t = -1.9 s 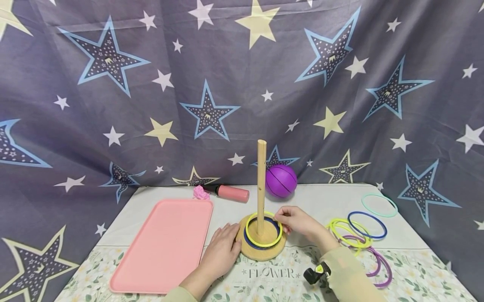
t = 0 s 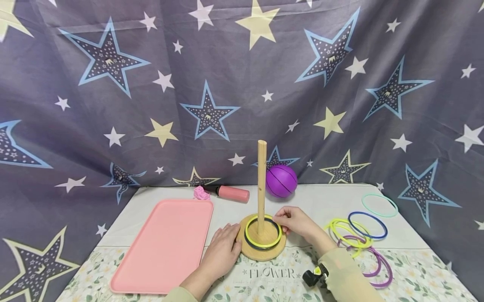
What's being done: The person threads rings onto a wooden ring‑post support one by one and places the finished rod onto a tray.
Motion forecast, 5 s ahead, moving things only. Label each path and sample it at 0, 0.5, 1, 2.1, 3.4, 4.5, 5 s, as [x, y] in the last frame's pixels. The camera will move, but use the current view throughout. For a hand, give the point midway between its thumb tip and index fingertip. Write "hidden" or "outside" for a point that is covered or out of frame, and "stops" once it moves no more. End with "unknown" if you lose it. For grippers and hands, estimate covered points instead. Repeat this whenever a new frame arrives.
right hand: [269, 219] [269, 218] [277, 211] [353, 189] [383, 212] [381, 217] [385, 215]

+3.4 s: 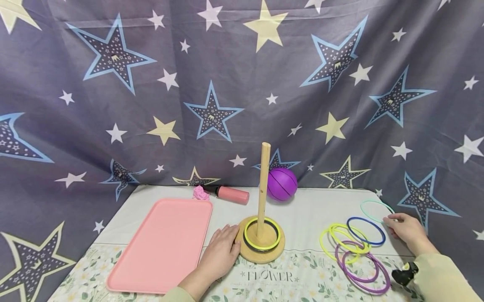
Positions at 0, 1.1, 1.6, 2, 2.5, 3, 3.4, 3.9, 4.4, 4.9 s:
mint green plastic ring: [377, 212] [375, 213] [374, 215] [372, 221] [371, 221] [361, 196] [345, 182] [329, 170] [307, 160] [284, 157]
right hand: [382, 218] [379, 223] [384, 221] [384, 226] [384, 221] [371, 197] [353, 180] [339, 165] [319, 152] [296, 147]

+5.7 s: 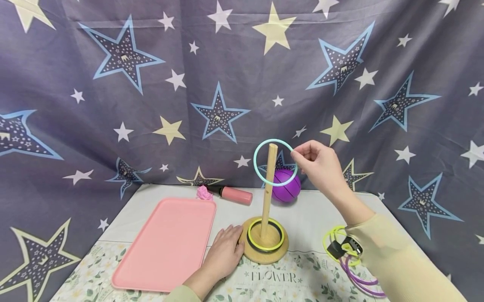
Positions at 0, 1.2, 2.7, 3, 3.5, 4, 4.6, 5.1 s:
mint green plastic ring: [275, 162] [271, 196] [268, 224] [268, 228] [267, 232] stops
right hand: [288, 155] [281, 188] [276, 214] [276, 217] [276, 220] [275, 221] [274, 222] [279, 217]

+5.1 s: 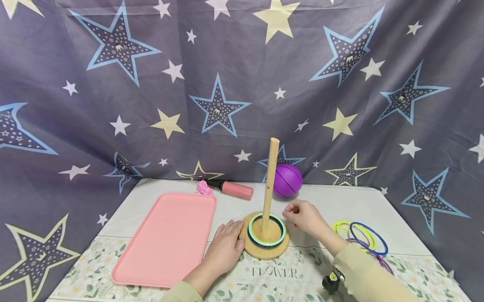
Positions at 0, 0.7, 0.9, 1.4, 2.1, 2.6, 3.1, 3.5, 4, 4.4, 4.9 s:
blue plastic ring: [368, 238] [368, 238] [368, 238] [368, 238] [368, 238] [370, 236] [367, 229] [361, 222] [357, 210] [339, 198] [322, 186]
right hand: [280, 213] [309, 208] [320, 208] [347, 219] [357, 240] [358, 245] [352, 241] [346, 232] [351, 209] [344, 192] [333, 180]

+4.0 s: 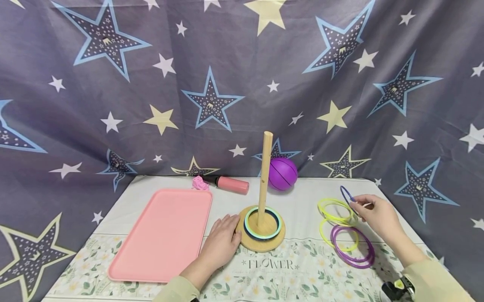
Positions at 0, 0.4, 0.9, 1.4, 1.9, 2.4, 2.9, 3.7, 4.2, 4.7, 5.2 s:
blue plastic ring: [350, 202] [333, 191] [315, 180] [313, 164] [300, 154] [285, 148] [272, 147] [266, 167] [264, 180] [263, 194] [265, 208]
right hand: [345, 201] [338, 185] [327, 173] [325, 158] [312, 147] [297, 142] [285, 143] [277, 162] [275, 177] [273, 189] [273, 201]

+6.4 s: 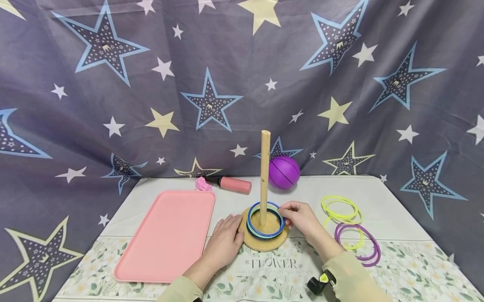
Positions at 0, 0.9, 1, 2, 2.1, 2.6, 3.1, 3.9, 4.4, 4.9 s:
right hand: [274, 210] [274, 211] [273, 211] [283, 202] [287, 200] [303, 195] [316, 196] [333, 199] [348, 201] [350, 204]

